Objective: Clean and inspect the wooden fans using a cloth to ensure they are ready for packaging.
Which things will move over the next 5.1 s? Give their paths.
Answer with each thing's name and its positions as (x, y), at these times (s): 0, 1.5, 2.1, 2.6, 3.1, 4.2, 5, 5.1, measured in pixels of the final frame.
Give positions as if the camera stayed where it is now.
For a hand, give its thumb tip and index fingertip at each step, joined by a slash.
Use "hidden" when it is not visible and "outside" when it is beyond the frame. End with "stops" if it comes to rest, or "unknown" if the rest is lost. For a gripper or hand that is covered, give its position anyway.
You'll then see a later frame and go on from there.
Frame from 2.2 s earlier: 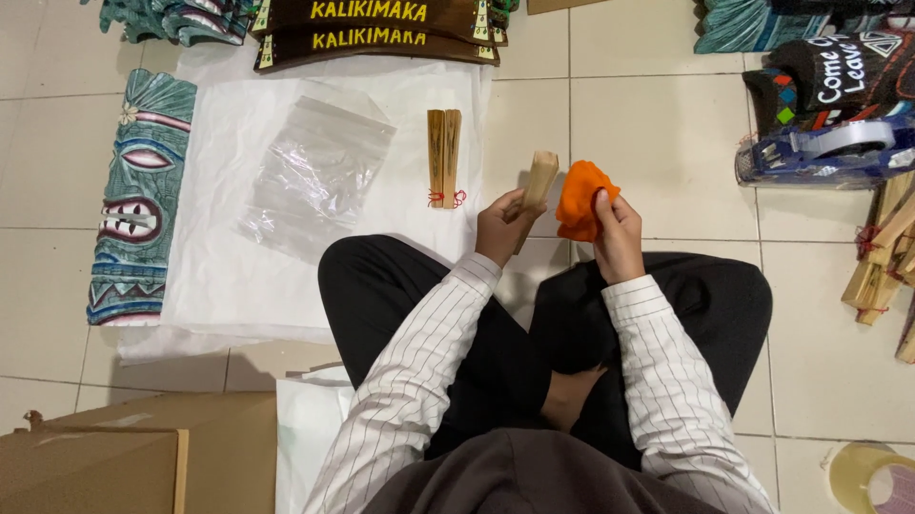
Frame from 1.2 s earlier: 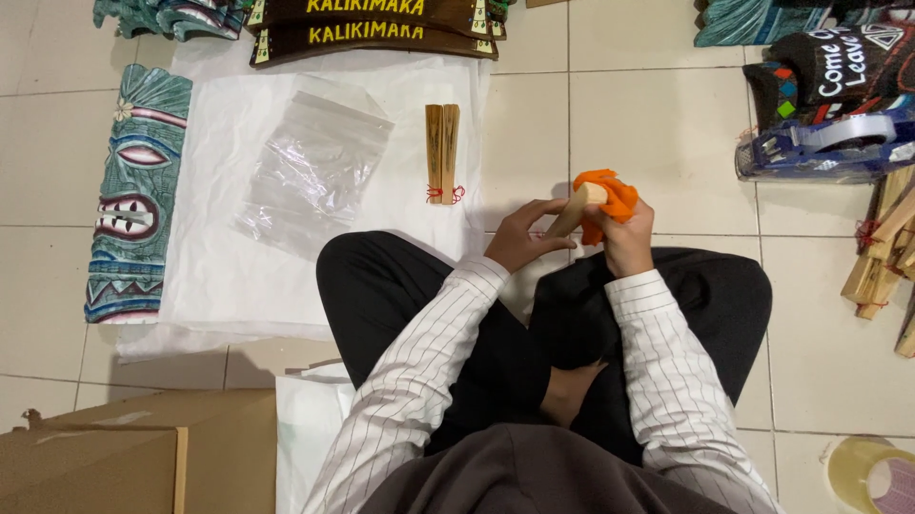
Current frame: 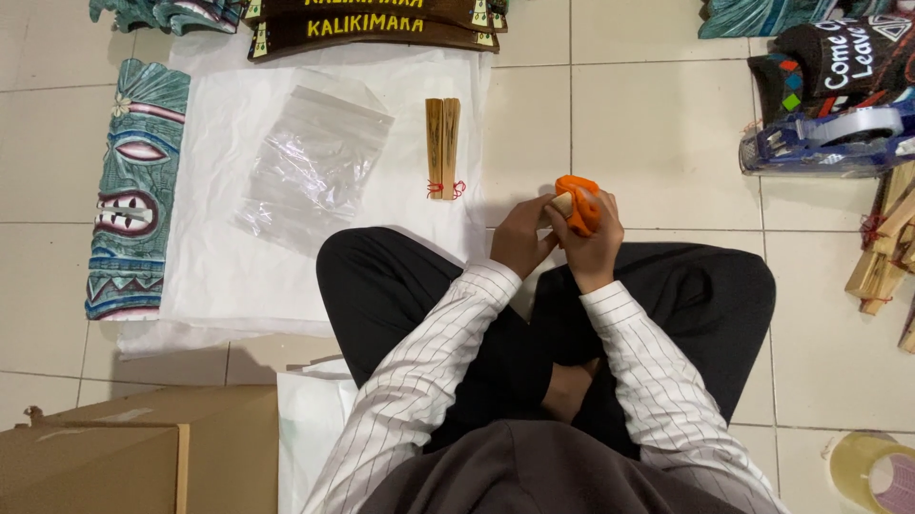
folded wooden fan: (559, 210) (538, 208) (532, 252) (500, 215) (474, 202) (492, 206) (512, 208) (523, 212)
orange cloth: (579, 203) (598, 196) (555, 197) (517, 239) (551, 235) (650, 186) (580, 212) (577, 214)
left hand: (560, 227)/(550, 199) (559, 212)/(540, 183) (537, 201)/(549, 210) (487, 176)/(513, 192) (444, 168)/(446, 163) (505, 177)/(493, 162) (546, 195)/(529, 178) (562, 207)/(538, 190)
right hand: (546, 207)/(573, 189) (596, 188)/(601, 172) (561, 203)/(544, 187) (532, 247)/(503, 243) (537, 236)/(536, 215) (666, 177)/(665, 165) (591, 193)/(580, 184) (586, 192)/(577, 185)

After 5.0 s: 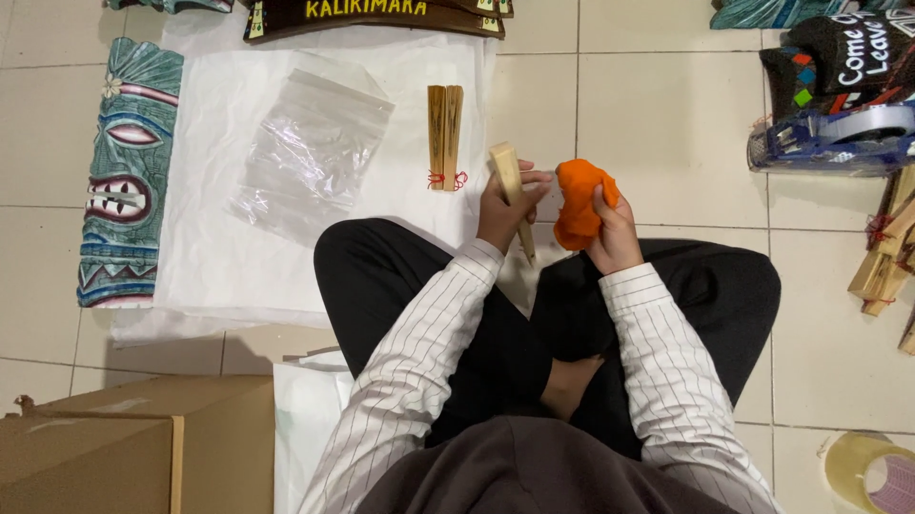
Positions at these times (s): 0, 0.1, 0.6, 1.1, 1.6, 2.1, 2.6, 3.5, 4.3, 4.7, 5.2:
folded wooden fan: (513, 197) (524, 202) (499, 189) (527, 195) (532, 216) (542, 207) (550, 208) (520, 197) (530, 216) (525, 213) (546, 195)
orange cloth: (582, 203) (579, 205) (582, 208) (569, 232) (609, 195) (619, 184) (589, 197) (586, 195) (576, 206) (598, 189) (593, 188)
left hand: (548, 185)/(531, 167) (564, 197)/(540, 179) (530, 175)/(516, 164) (543, 211)/(552, 181) (564, 218)/(564, 194) (571, 222)/(565, 199) (559, 220)/(558, 187) (551, 191)/(541, 171) (567, 201)/(553, 184) (545, 181)/(537, 179) (561, 204)/(545, 174)
right hand: (594, 183)/(583, 174) (589, 183)/(580, 175) (596, 183)/(587, 178) (566, 222)/(566, 204) (637, 173)/(636, 173) (644, 176)/(651, 175) (607, 179)/(606, 173) (589, 182)/(600, 171) (571, 189)/(576, 174) (606, 174)/(616, 162) (593, 179)/(599, 162)

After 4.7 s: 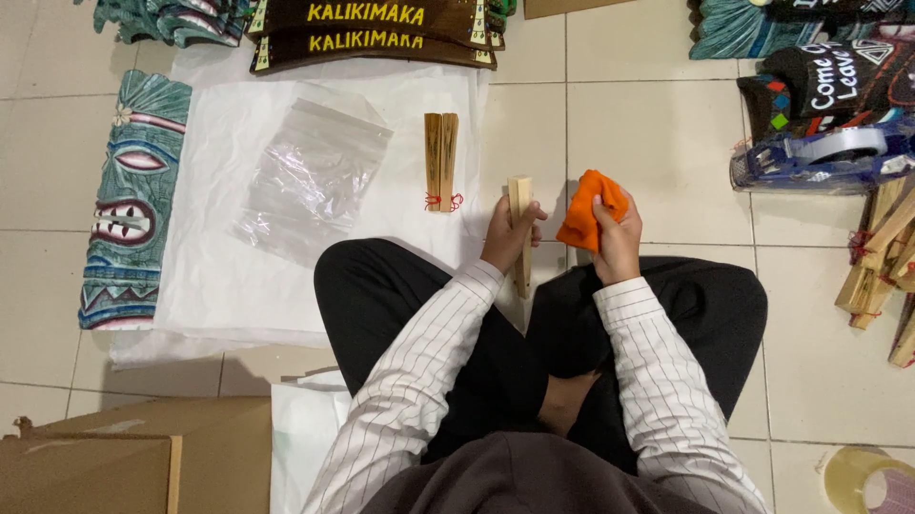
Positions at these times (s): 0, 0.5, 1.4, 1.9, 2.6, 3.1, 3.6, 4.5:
folded wooden fan: (520, 231) (540, 214) (519, 197) (513, 195) (502, 190) (508, 191) (551, 206) (560, 210)
orange cloth: (590, 208) (585, 207) (583, 211) (588, 219) (574, 230) (578, 216) (580, 222) (594, 214)
left hand: (539, 201)/(532, 199) (554, 223)/(539, 194) (510, 192)/(489, 169) (499, 181)/(478, 162) (509, 187)/(501, 167) (528, 195)/(514, 175) (554, 224)/(552, 205) (565, 225)/(564, 196)
right hand: (597, 194)/(607, 182) (584, 198)/(590, 183) (583, 218)/(571, 200) (584, 204)/(587, 180) (561, 212)/(561, 217) (584, 224)/(572, 194) (580, 224)/(571, 196) (557, 222)/(573, 189)

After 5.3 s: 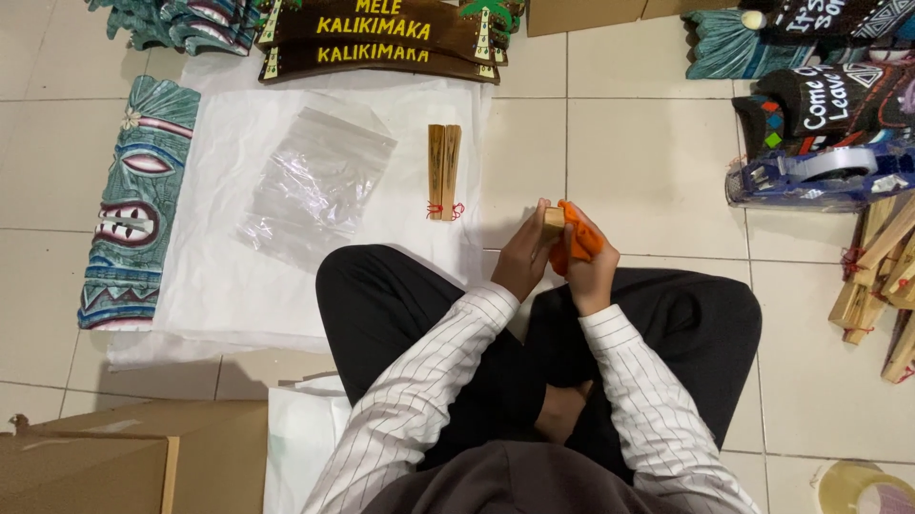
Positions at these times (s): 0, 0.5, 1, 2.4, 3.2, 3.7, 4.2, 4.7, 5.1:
folded wooden fan: (552, 224) (559, 226) (556, 224) (545, 231) (532, 231) (534, 228) (536, 223) (538, 236) (543, 245)
orange cloth: (578, 236) (580, 237) (579, 235) (583, 230) (570, 240) (594, 230) (563, 248) (606, 220) (600, 220)
left hand: (556, 239)/(545, 203) (556, 243)/(551, 208) (551, 239)/(545, 207) (549, 240)/(544, 210) (528, 241)/(521, 216) (529, 237)/(518, 211) (524, 212)/(515, 196) (553, 232)/(542, 222) (558, 236)/(549, 231)
right hand: (563, 222)/(568, 204) (573, 223)/(574, 205) (563, 227)/(572, 206) (579, 234)/(578, 215) (570, 244)/(558, 225) (590, 226)/(588, 209) (524, 246)/(536, 232) (601, 216)/(622, 187) (601, 224)/(603, 199)

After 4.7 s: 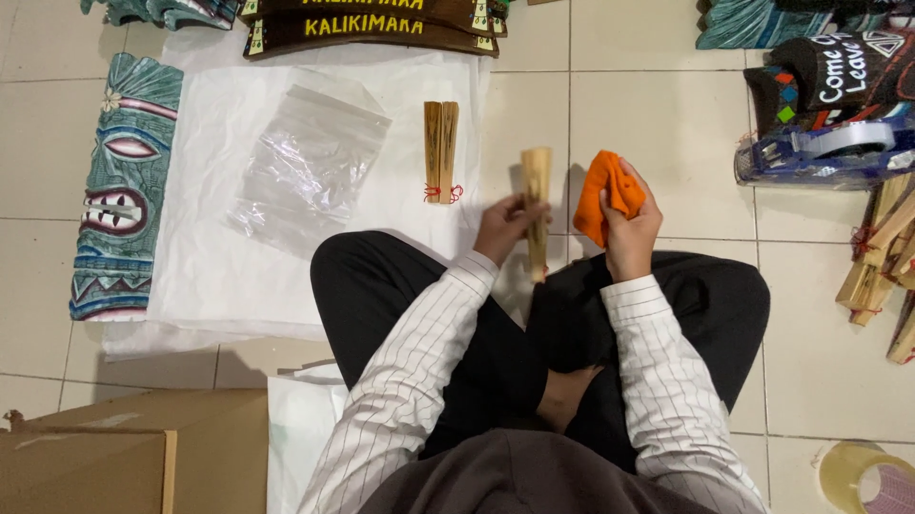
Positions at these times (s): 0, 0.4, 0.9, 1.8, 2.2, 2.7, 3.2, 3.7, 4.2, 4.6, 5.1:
folded wooden fan: (536, 211) (541, 221) (520, 202) (497, 190) (486, 187) (486, 190) (495, 172) (488, 173) (483, 175) (522, 187) (550, 196)
orange cloth: (606, 194) (600, 194) (569, 209) (564, 224) (577, 227) (537, 231) (550, 237) (540, 224) (566, 224) (556, 229) (590, 217)
left hand: (551, 207)/(540, 197) (556, 211)/(547, 206) (532, 190)/(523, 188) (495, 178)/(494, 177) (485, 173)/(481, 172) (489, 173)/(481, 174) (488, 172)/(488, 159) (487, 178)/(476, 168) (477, 176)/(469, 162) (523, 190)/(516, 169) (549, 213)/(544, 190)
right hand: (601, 189)/(624, 159) (601, 198)/(603, 171) (570, 212)/(565, 192) (558, 227)/(547, 213) (585, 244)/(559, 231) (513, 241)/(521, 203) (521, 221)/(529, 206) (549, 233)/(524, 210) (578, 240)/(548, 215) (565, 236)/(542, 207) (583, 202)/(592, 180)

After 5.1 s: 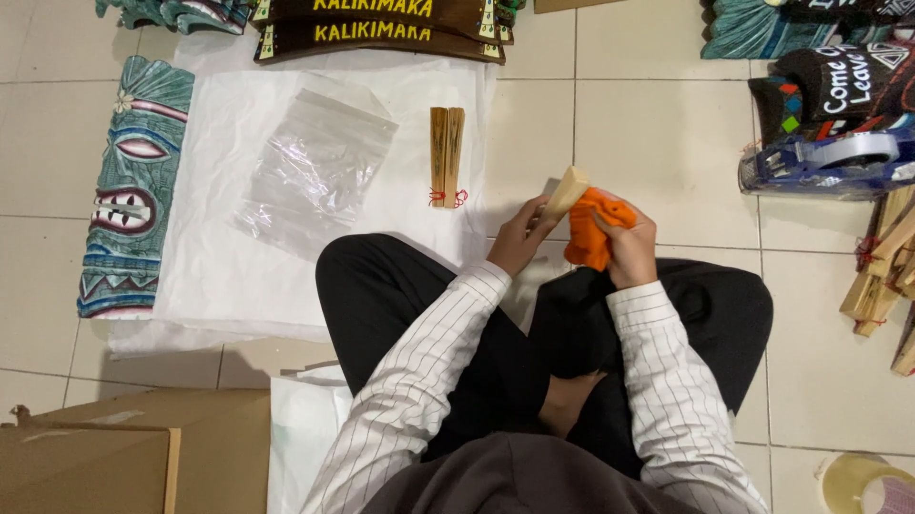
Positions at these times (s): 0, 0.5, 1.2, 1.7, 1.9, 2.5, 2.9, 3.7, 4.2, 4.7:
folded wooden fan: (556, 204) (563, 208) (564, 217) (530, 229) (549, 229) (559, 212) (561, 220) (555, 206) (549, 205) (528, 231)
orange cloth: (596, 226) (601, 218) (605, 217) (584, 222) (597, 220) (609, 212) (587, 228) (588, 220) (590, 219) (559, 217)
left hand: (555, 221)/(550, 198) (555, 222)/(554, 198) (574, 240)/(564, 199) (546, 225)/(544, 205) (575, 242)/(558, 207) (557, 218)/(559, 237) (565, 231)/(554, 213) (562, 222)/(553, 211) (555, 209)/(556, 215) (533, 190)/(550, 211)
right hand: (589, 210)/(598, 189) (600, 196)/(607, 174) (581, 206)/(603, 178) (561, 206)/(581, 187) (569, 208)/(587, 185) (620, 183)/(619, 175) (574, 203)/(590, 190) (575, 201)/(590, 181) (594, 197)/(599, 191) (563, 217)/(544, 201)

